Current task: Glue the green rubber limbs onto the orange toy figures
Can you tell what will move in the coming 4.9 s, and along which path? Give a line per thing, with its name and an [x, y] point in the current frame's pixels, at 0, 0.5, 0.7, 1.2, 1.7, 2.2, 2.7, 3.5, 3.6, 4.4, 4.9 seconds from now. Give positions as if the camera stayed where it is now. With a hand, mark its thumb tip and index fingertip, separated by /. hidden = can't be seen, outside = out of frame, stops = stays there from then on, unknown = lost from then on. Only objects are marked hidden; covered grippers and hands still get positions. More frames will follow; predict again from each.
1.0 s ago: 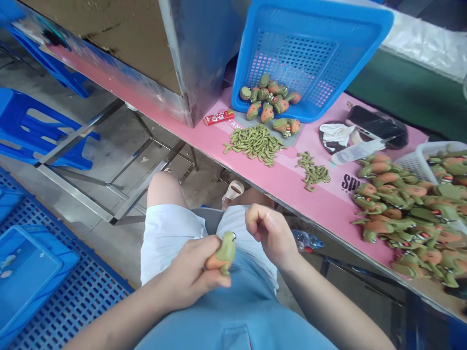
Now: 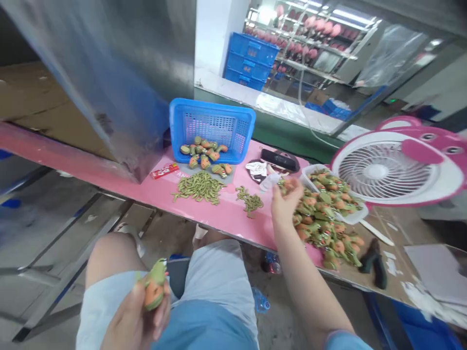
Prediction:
orange and green toy figure: [154, 288] [186, 326] [182, 321] [182, 314] [181, 309] [182, 306] [185, 337] [175, 288] [173, 290] [161, 300] [164, 303]
translucent glue bottle: [271, 182] [271, 182] [271, 182] [271, 182] [271, 182] [271, 182] [271, 182] [271, 182] [271, 182] [245, 270] [237, 333]
left hand: [147, 274]/[170, 295] [207, 341]/outside [202, 328]/outside [201, 317]/[187, 349] [201, 316]/[183, 344] [196, 329]/[192, 325] unknown
right hand: [277, 186]/[293, 181] [180, 289]/[207, 291] [178, 290]/[202, 297] [177, 283]/[201, 291] [183, 272]/[202, 285] [193, 285]/[192, 288] [213, 320]/[209, 312] [266, 208]/[276, 202] [273, 185]/[285, 181] [237, 284]/[235, 258] outside/[219, 300]

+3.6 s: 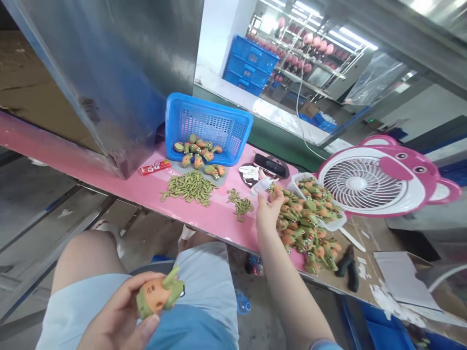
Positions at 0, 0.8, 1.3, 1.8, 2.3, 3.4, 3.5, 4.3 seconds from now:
orange and green toy figure: [152, 301] [138, 312] [141, 315] [144, 314] [146, 312] stops
translucent glue bottle: [261, 186] [227, 278] outside [213, 349] [211, 349] [212, 343] [212, 343] [208, 342]
right hand: [261, 190]/[273, 187] [221, 292]/[221, 264] outside/[202, 315] unknown

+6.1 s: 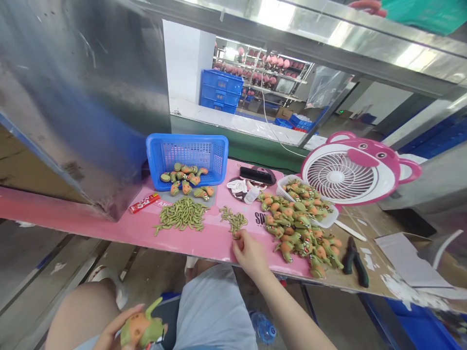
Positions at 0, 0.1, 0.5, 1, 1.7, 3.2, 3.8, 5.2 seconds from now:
orange and green toy figure: hidden hidden hidden [156, 328] [164, 333] outside outside outside
green rubber limb: hidden hidden [242, 234] [240, 235] [232, 246] [172, 335] [171, 335] [160, 335]
right hand: [235, 241]/[233, 239] [237, 240]/[233, 240] [249, 236]/[243, 235] [242, 237]/[240, 239] [233, 245]/[234, 246] [174, 332]/[175, 342] [175, 329]/[173, 345] [184, 347]/[166, 345]

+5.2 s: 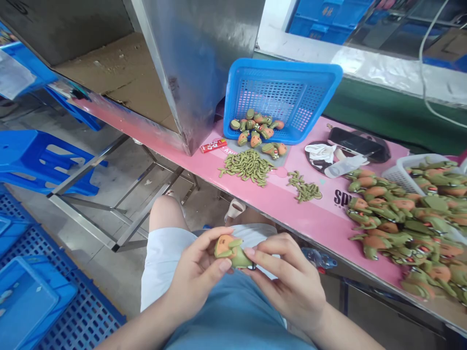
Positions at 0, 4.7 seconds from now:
orange and green toy figure: [281, 149] [257, 215]
translucent glue bottle: [346, 166] [340, 209]
left hand: [232, 257]/[235, 230] [265, 228]/[258, 203]
right hand: [252, 261]/[245, 252] [361, 213]/[344, 203]

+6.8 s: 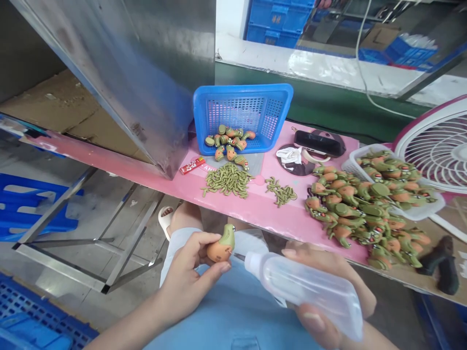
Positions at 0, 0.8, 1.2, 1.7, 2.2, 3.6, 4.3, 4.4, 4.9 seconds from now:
orange and green toy figure: [221, 247] [222, 247] [221, 246] [222, 247] [218, 240] [201, 241] [220, 245] [221, 247] [224, 252]
translucent glue bottle: [306, 289] [309, 289] [310, 287] [310, 288] [294, 266] [299, 166] stops
left hand: [224, 261]/[222, 242] [225, 260]/[221, 241] [225, 259]/[221, 240] [226, 260]/[221, 241] [221, 251]/[218, 236] [208, 246]/[197, 237] [225, 258]/[222, 240] [224, 260]/[224, 243] [219, 263]/[232, 249]
right hand: [305, 306]/[293, 252] [305, 303]/[295, 256] [306, 298]/[296, 253] [305, 300]/[296, 258] [291, 278]/[283, 245] [247, 172]/[250, 173] [246, 266]/[244, 262] [244, 276]/[244, 269] [238, 272]/[239, 272]

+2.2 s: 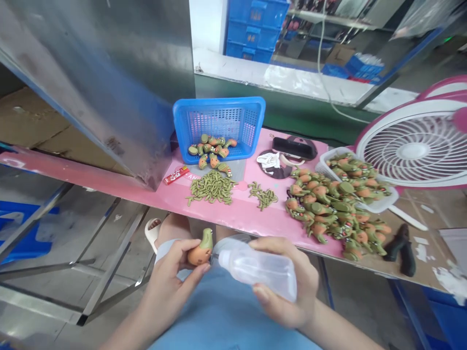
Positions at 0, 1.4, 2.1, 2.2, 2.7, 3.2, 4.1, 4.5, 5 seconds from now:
orange and green toy figure: [201, 251] [183, 253] [203, 256] [204, 258] [208, 262] [209, 268] [211, 276] [212, 282] [213, 283]
translucent glue bottle: [258, 270] [275, 172] stops
green rubber limb: hidden hidden [219, 270] [218, 274] [214, 275] [216, 279] [226, 285] [227, 299] [224, 300]
left hand: [204, 262]/[202, 246] [190, 258]/[180, 249] [208, 269]/[205, 250] [207, 271]/[207, 253] [203, 275]/[215, 258] [203, 281]/[218, 268] [211, 290]/[218, 271] [226, 311]/[219, 278] [231, 315]/[207, 296]
right hand: [259, 282]/[255, 250] [231, 179]/[234, 180] [222, 275]/[223, 271] [220, 285]/[223, 278] [216, 282]/[219, 282] [216, 283]/[223, 286] [218, 260]/[228, 271] [219, 258]/[237, 271] [214, 259]/[234, 274]

